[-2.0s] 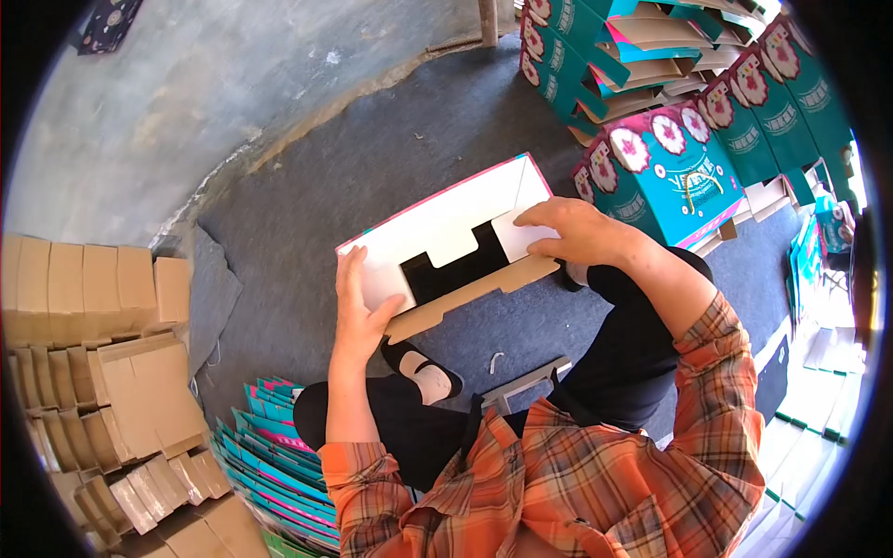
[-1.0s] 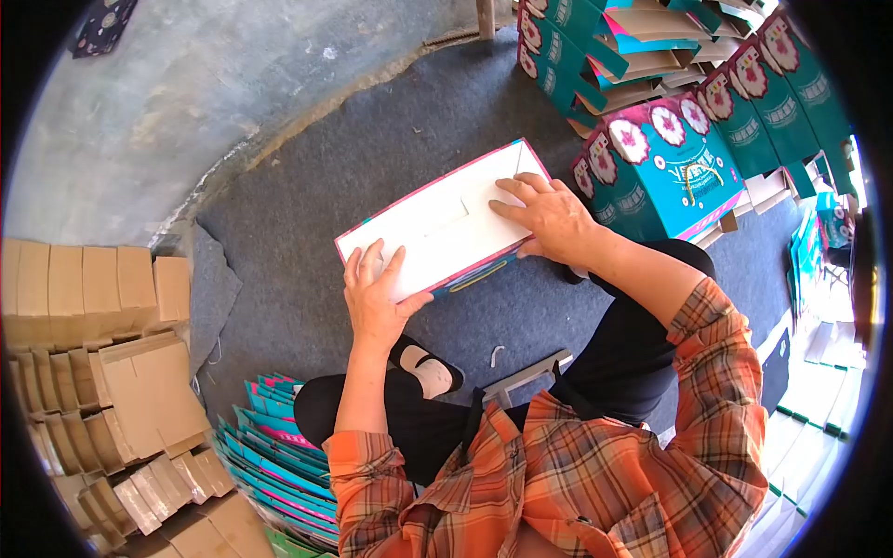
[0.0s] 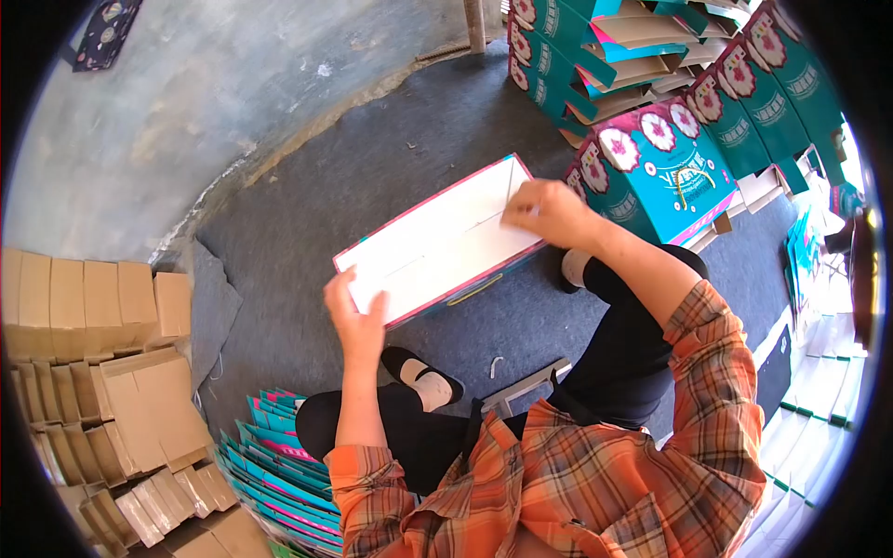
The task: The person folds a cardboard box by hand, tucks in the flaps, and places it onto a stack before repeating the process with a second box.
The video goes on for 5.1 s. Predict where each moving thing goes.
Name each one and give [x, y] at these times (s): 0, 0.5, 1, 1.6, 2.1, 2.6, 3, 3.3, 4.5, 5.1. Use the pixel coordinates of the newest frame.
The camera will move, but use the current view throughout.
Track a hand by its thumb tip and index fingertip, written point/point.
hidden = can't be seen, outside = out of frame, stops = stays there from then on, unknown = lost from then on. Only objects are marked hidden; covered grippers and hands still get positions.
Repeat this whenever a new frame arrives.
teal and pink cardboard gift box: [444, 244] [438, 238] [439, 232] [459, 260] [463, 261] [455, 260] [450, 262] [445, 264] [447, 265] [440, 267]
left hand: [391, 289]/[360, 260] [301, 274]/[325, 250] [350, 284]/[365, 285] [379, 302]/[344, 274] [393, 325]/[356, 263] [397, 329]/[352, 267] [396, 327]/[351, 268] [395, 330]/[345, 270] [421, 307]/[376, 268] [408, 295]/[391, 267]
right hand: [509, 228]/[508, 212] [529, 154]/[515, 166] [541, 216]/[533, 214] [542, 225]/[549, 186] [546, 226]/[529, 179] [540, 221]/[515, 189] [543, 219]/[514, 182] [536, 213]/[512, 174] [517, 226]/[504, 197] [508, 244]/[494, 219]

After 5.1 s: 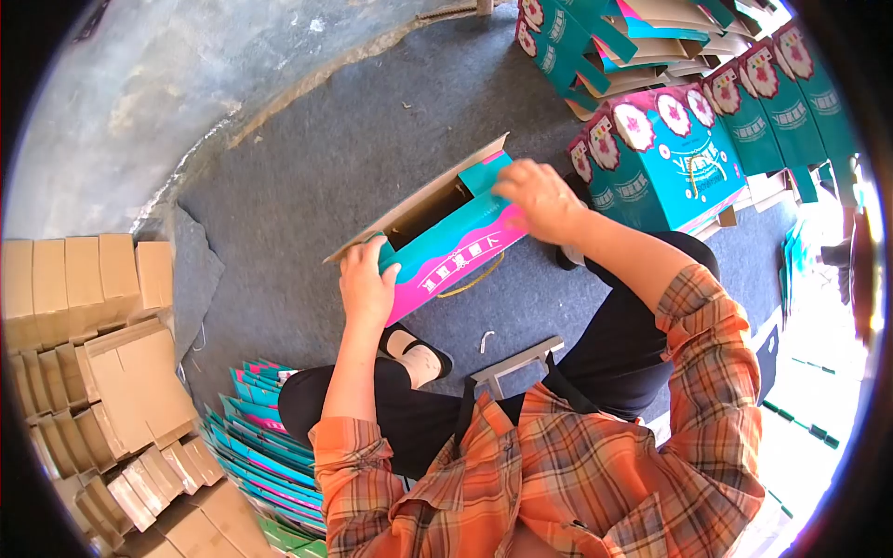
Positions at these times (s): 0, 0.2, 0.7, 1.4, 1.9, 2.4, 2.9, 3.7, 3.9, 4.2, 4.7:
teal and pink cardboard gift box: [435, 237] [437, 230] [437, 228] [436, 232] [437, 230] [438, 230] [450, 225] [443, 76] [638, 47] [748, 147] [705, 139]
left hand: [399, 266]/[381, 236] [433, 288]/[416, 246] [433, 294]/[420, 243] [434, 298]/[416, 238] [440, 296]/[416, 239] [458, 292]/[438, 234] [439, 302]/[407, 246] [240, 248]/[240, 229] [262, 238]/[258, 219] [281, 236]/[277, 219] [303, 234]/[299, 217]
right hand: [511, 216]/[498, 188] [513, 233]/[489, 196] [514, 222]/[494, 205] [512, 224]/[490, 201] [511, 231]/[479, 193] [505, 252]/[475, 191] [490, 243]/[457, 217] [581, 178]/[586, 68] [763, 211]/[777, 134] [779, 235]/[772, 214] [749, 176]/[733, 177]

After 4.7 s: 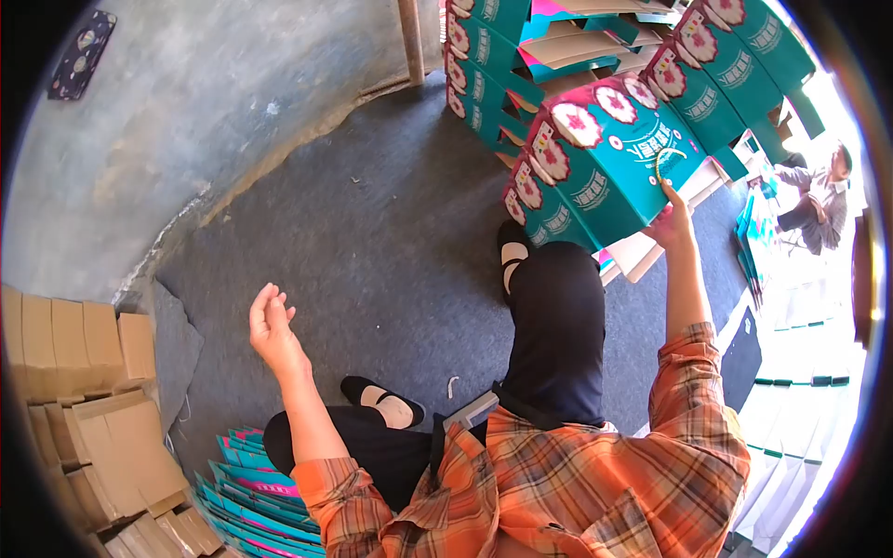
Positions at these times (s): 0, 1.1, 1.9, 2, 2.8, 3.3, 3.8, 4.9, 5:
teal and pink cardboard gift box: hidden outside outside outside [149, 521] [168, 214] [342, 201] [377, 289] [372, 284]
left hand: [272, 296]/[268, 282] outside outside outside outside [129, 386]/[122, 365] [233, 325]/[221, 315] [286, 323]/[292, 316] [283, 318]/[289, 312]
right hand: [664, 175]/[650, 182] [529, 190]/[523, 177] [544, 194]/[539, 182] [543, 196]/[538, 184] [429, 216]/[421, 204] [435, 153]/[438, 122] [438, 183]/[434, 172] [413, 284]/[397, 279] [416, 283]/[400, 276]

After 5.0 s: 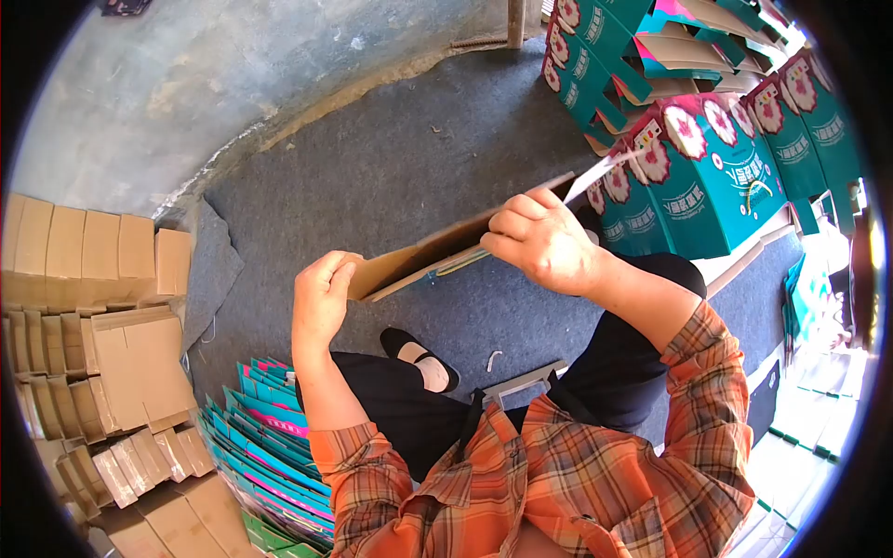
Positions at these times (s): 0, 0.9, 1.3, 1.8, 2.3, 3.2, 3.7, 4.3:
teal and pink cardboard gift box: [460, 244] [468, 217] [481, 227] [464, 237] [458, 246] [448, 247] [451, 251] [450, 244]
left hand: [350, 261]/[356, 256] [319, 280]/[311, 245] [391, 219]/[375, 164] [338, 245]/[353, 228] [383, 298]/[379, 270] [313, 277]/[285, 259] [394, 292]/[368, 249] [430, 312]/[423, 273]
right hand: [511, 254]/[497, 243] [544, 237]/[546, 242] [541, 251]/[542, 254] [559, 240]/[561, 243] [545, 249]/[550, 244] [536, 244]/[530, 224] [534, 215]/[530, 203] [533, 262]/[505, 224]

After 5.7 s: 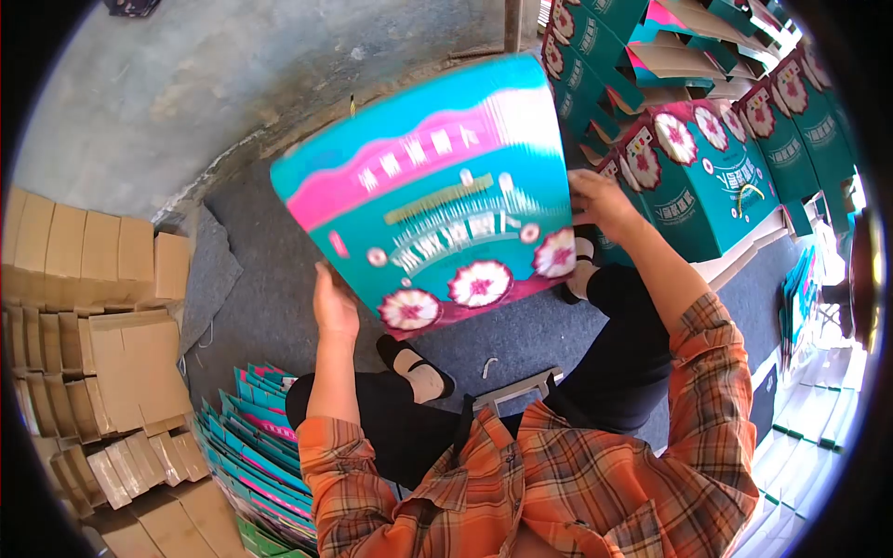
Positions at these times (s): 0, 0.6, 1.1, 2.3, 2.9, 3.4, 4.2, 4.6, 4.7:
teal and pink cardboard gift box: [440, 202] [473, 255] stops
left hand: [312, 259]/[331, 243] [371, 275]/[380, 276] [372, 274]/[353, 246] [380, 279]/[373, 235] [432, 288]/[402, 241] [416, 282]/[408, 262] [440, 314]/[439, 263] [441, 302]/[443, 272] [439, 298]/[440, 272]
right hand: [571, 168]/[555, 177] [567, 235]/[559, 229] [557, 223]/[558, 201] [573, 257]/[570, 205] [538, 250]/[533, 220] [527, 237]/[531, 216] [526, 273]/[500, 241] [523, 287]/[498, 243] [521, 288]/[497, 242]

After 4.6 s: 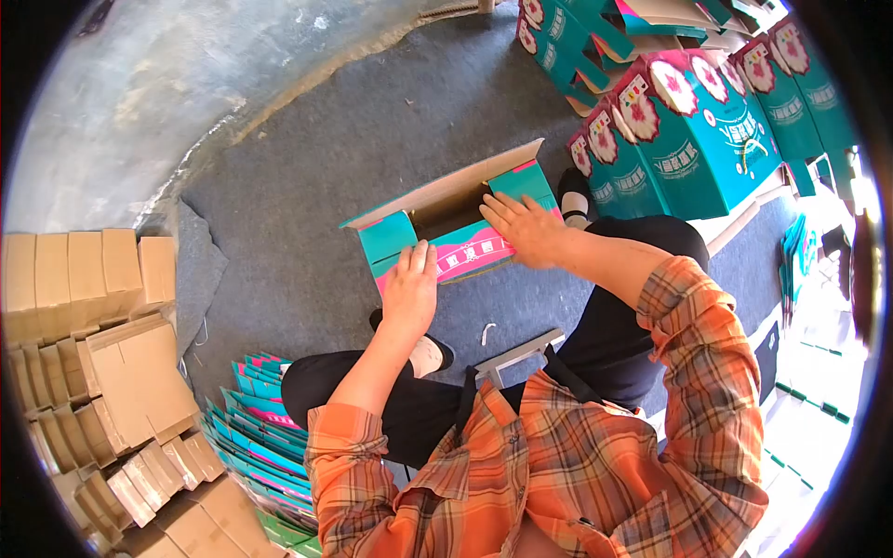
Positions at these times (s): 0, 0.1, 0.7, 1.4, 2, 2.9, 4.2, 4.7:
teal and pink cardboard gift box: [453, 220] [456, 220] [452, 211] [486, 66] [764, 113] [741, 115] [731, 126] [731, 126]
left hand: [429, 274]/[429, 242] [426, 270]/[425, 242] [412, 250]/[403, 218] [266, 222]/[259, 208] [301, 213]/[299, 198] [335, 220]/[329, 204] [348, 499]/[341, 500] [335, 503]/[330, 505]
right hand: [516, 250]/[486, 205] [514, 252]/[485, 204] [511, 237]/[491, 211] [675, 104]/[636, 80] [833, 175]/[818, 159] [811, 171]/[814, 155] [576, 164]/[566, 146] [578, 169]/[570, 151]

